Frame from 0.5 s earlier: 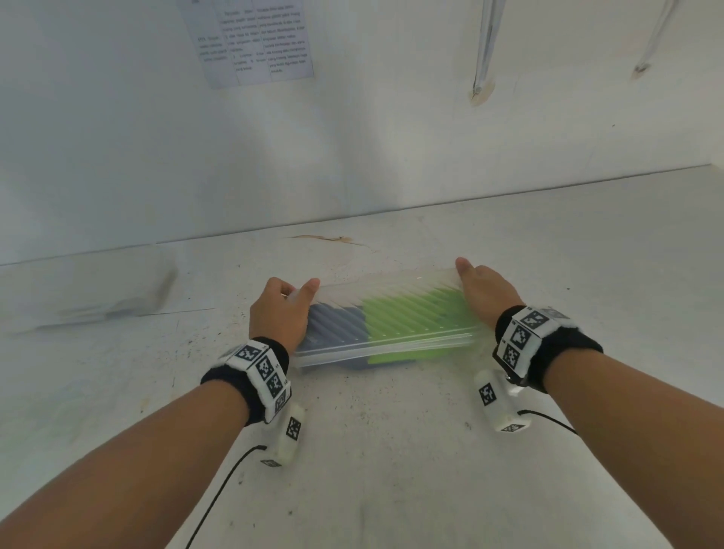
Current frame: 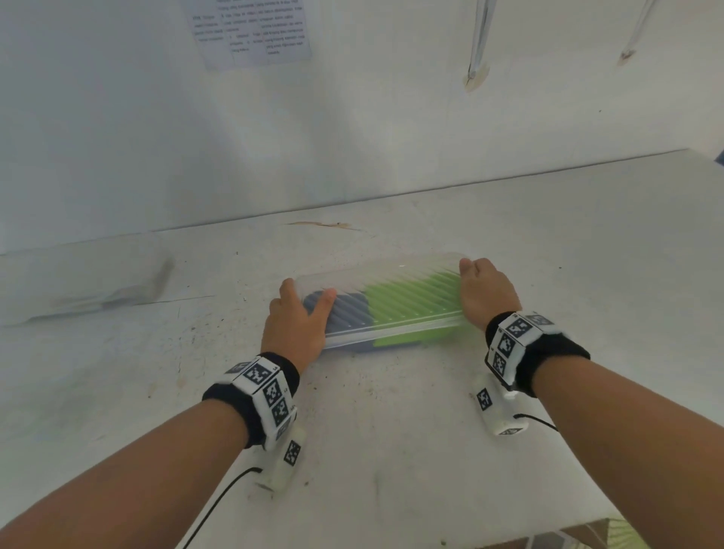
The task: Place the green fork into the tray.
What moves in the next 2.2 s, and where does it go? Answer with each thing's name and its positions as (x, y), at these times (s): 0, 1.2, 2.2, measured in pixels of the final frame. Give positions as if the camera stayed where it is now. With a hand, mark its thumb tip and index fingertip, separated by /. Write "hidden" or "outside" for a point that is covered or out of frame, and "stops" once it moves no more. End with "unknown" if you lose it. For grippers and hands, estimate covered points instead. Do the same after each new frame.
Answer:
clear lidded plastic box with blue and green contents: (385, 302) (241, 326) (40, 366)
left hand: (331, 287)/(292, 279) (153, 315)/(140, 331) outside
right hand: (468, 259)/(468, 275) (311, 272)/(326, 275) (109, 317)/(153, 311)

